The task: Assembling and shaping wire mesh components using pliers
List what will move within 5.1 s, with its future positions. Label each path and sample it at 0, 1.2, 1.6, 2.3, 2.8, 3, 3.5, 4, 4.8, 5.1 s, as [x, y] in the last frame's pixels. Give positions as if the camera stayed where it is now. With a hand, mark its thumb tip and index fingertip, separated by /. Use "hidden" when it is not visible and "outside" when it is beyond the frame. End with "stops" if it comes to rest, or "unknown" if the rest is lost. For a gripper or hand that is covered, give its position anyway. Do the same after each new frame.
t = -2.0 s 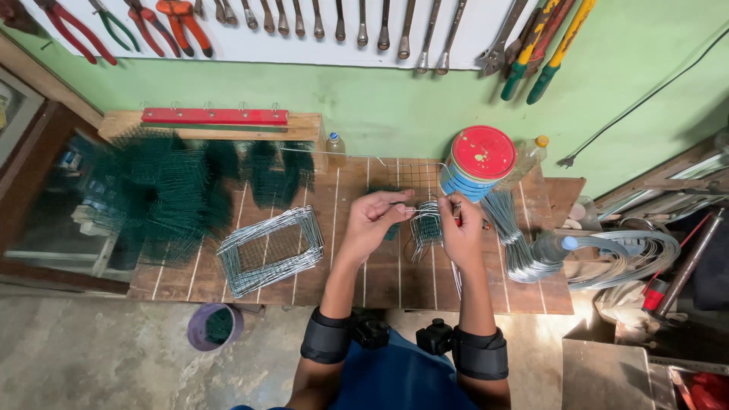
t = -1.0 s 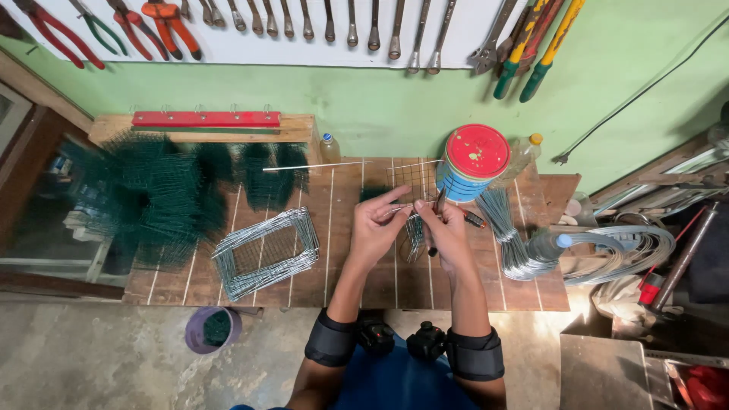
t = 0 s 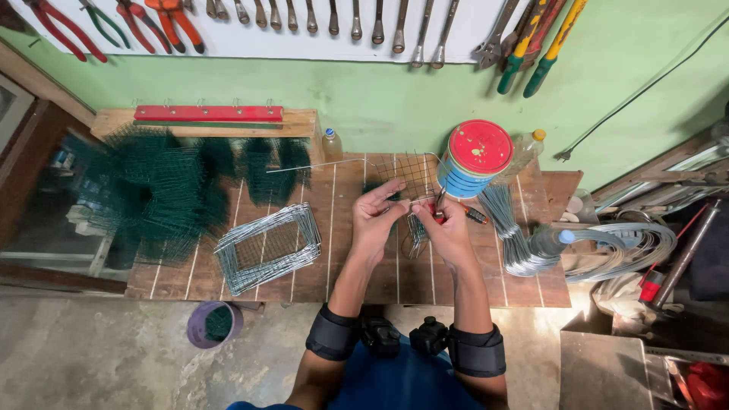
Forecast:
bent wire frame with green mesh panel: [404, 178] [410, 194] [407, 181] [399, 177] [397, 198] [403, 182] [407, 183] [406, 183] [397, 177] [402, 176]
red-handled needle-nose pliers: [439, 211] [444, 208] [439, 208] [414, 233] [418, 247] [413, 235] [432, 207] [432, 209] [414, 230] [428, 203]
left hand: [405, 206]/[400, 180] [413, 208]/[415, 193] [411, 204]/[413, 189] [401, 198]/[396, 179] [395, 204]/[404, 193] [396, 202]/[396, 187] [395, 214]/[398, 185] [392, 213]/[396, 186] [393, 202]/[389, 179] [390, 204]/[391, 176]
right hand: [416, 208]/[418, 207] [424, 201]/[427, 209] [425, 199]/[423, 209] [414, 208]/[412, 225] [412, 205]/[409, 231] [411, 211]/[406, 216] [408, 220]/[412, 205] [408, 219]/[413, 209] [405, 211]/[411, 221] [403, 213]/[414, 208]

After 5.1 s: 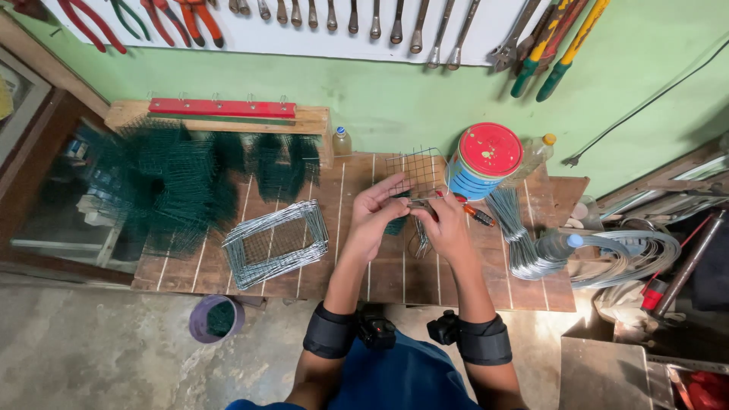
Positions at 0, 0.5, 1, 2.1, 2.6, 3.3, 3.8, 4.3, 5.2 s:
bent wire frame with green mesh panel: [415, 174] [425, 186] [423, 183] [429, 189] [415, 191] [383, 178] [371, 177] [367, 171] [362, 157]
red-handled needle-nose pliers: [439, 202] [441, 203] [447, 212] [469, 218] [453, 220] [419, 204] [405, 203] [399, 198] [394, 190]
left hand: [402, 201]/[403, 174] [409, 213]/[415, 187] [414, 214]/[416, 184] [416, 225]/[415, 192] [400, 219]/[398, 192] [363, 201]/[364, 179] [352, 198]/[351, 176] [346, 191]/[345, 172] [344, 181]/[333, 178]
right hand: [414, 211]/[425, 206] [423, 223]/[435, 207] [425, 222]/[435, 209] [455, 201]/[452, 215] [438, 204]/[438, 216] [401, 188]/[403, 198] [387, 188]/[389, 198] [383, 182]/[384, 194] [382, 172]/[380, 183]

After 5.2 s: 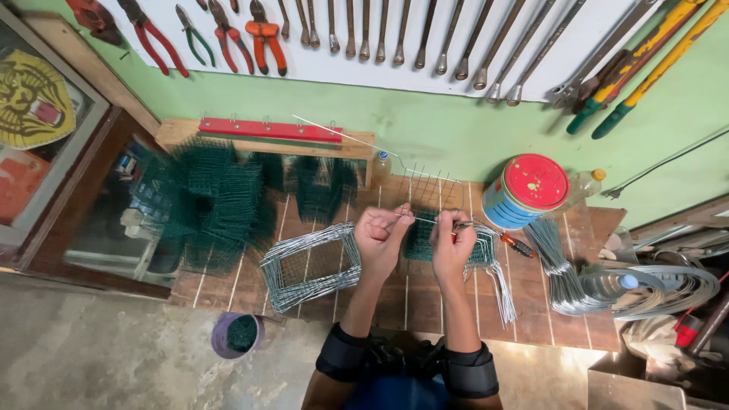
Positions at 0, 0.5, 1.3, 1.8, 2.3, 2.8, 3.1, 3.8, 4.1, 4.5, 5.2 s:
bent wire frame with green mesh panel: [426, 197] [414, 200] [416, 199] [417, 202] [407, 201] [409, 203] [414, 201] [409, 202] [414, 206] [411, 208] [418, 209]
red-handled needle-nose pliers: [457, 231] [447, 235] [445, 234] [447, 235] [441, 241] [442, 241] [446, 238] [439, 241] [450, 240] [448, 246] [443, 240]
left hand: [406, 219]/[395, 216] [398, 217]/[376, 218] [408, 232]/[398, 206] [408, 233]/[409, 204] [402, 232]/[399, 206] [405, 231]/[403, 206] [412, 239]/[407, 205] [407, 228]/[395, 205] [398, 227]/[383, 202] [393, 225]/[370, 202] [398, 226]/[390, 205]
right hand: [445, 213]/[441, 223] [435, 216]/[430, 226] [434, 215]/[429, 223] [434, 218]/[430, 230] [427, 222]/[424, 234] [428, 222]/[425, 234] [434, 221]/[428, 230] [424, 224]/[420, 236] [436, 224]/[431, 235] [433, 229]/[427, 239] [421, 233]/[423, 239]

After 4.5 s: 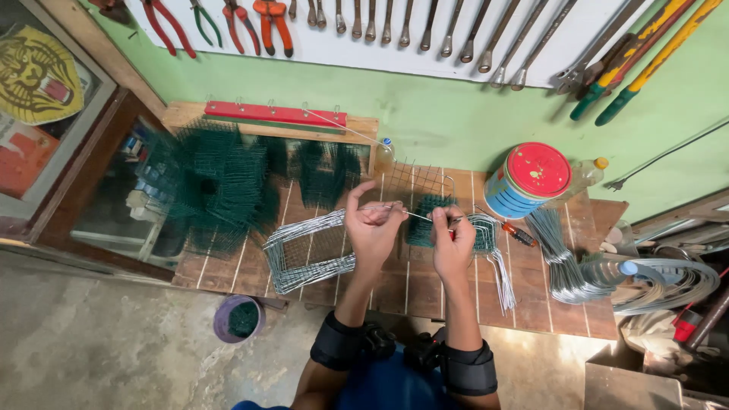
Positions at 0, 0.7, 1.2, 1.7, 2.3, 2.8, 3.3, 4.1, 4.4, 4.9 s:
bent wire frame with green mesh panel: [417, 189] [423, 191] [428, 188] [436, 219] [517, 184] [552, 173] [576, 171] [587, 179] [594, 181] [585, 177]
red-handled needle-nose pliers: [452, 228] [448, 222] [450, 224] [484, 222] [550, 221] [596, 214] [612, 215] [625, 223] [635, 223] [627, 223]
left hand: [399, 205]/[376, 183] [404, 207]/[396, 187] [405, 207]/[399, 183] [411, 199]/[408, 172] [498, 201]/[488, 157] [541, 204]/[544, 181] [557, 196]/[556, 169] [572, 199]/[575, 179] [589, 214]/[589, 176] [580, 197]/[574, 173]
right hand: [438, 210]/[432, 221] [426, 214]/[427, 221] [431, 213]/[433, 216] [468, 210]/[471, 200] [565, 196]/[554, 214] [593, 189]/[580, 209] [607, 193]/[598, 205] [617, 201]/[608, 222] [627, 201]/[616, 223] [614, 201]/[604, 219]

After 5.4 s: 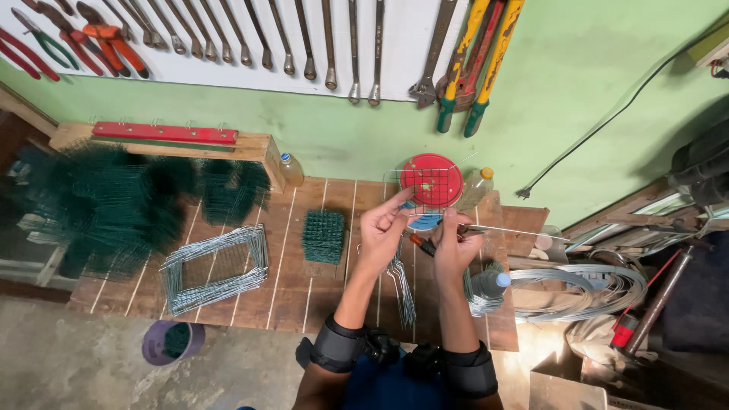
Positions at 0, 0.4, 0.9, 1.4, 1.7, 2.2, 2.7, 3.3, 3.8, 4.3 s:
left hand: [406, 212]/[409, 188] [403, 215]/[410, 188] [405, 216]/[408, 191] [421, 223]/[420, 193] [426, 226]/[425, 195] [421, 220]/[418, 197] [420, 216]/[418, 193] [431, 220]/[435, 203] [439, 230]/[436, 199] [435, 229]/[433, 197]
right hand: [451, 212]/[446, 227] [452, 212]/[447, 229] [451, 212]/[444, 224] [452, 213]/[445, 229] [450, 214]/[443, 231] [439, 217]/[434, 222] [433, 222]/[433, 212] [441, 219]/[439, 220] [448, 214]/[446, 213] [448, 216]/[439, 214]

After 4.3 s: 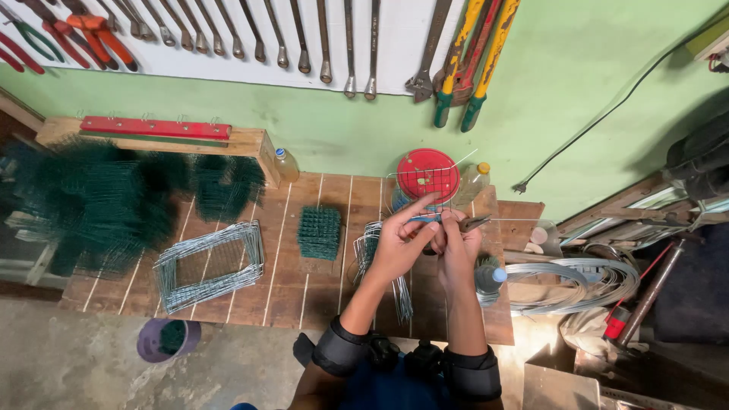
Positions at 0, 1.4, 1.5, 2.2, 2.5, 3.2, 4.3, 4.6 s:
bent wire frame with green mesh panel: [426, 192] [341, 229] [330, 226] [336, 241] [358, 253] [372, 240] [378, 246] [382, 242]
red-handled needle-nose pliers: [466, 225] [405, 271] [390, 273] [351, 283] [373, 297] [395, 274] [404, 269] [404, 269]
left hand: [434, 227]/[433, 195] [301, 221]/[306, 196] [294, 222]/[301, 197] [311, 247]/[314, 235] [336, 259]/[338, 251] [363, 271]/[361, 259] [367, 273]/[359, 250] [372, 267]/[364, 244]
right hand: [448, 214]/[439, 211] [392, 253]/[393, 245] [375, 258]/[376, 248] [338, 268]/[344, 271] [367, 294]/[367, 285] [393, 275]/[395, 271] [390, 269]/[395, 257] [396, 268]/[398, 261]

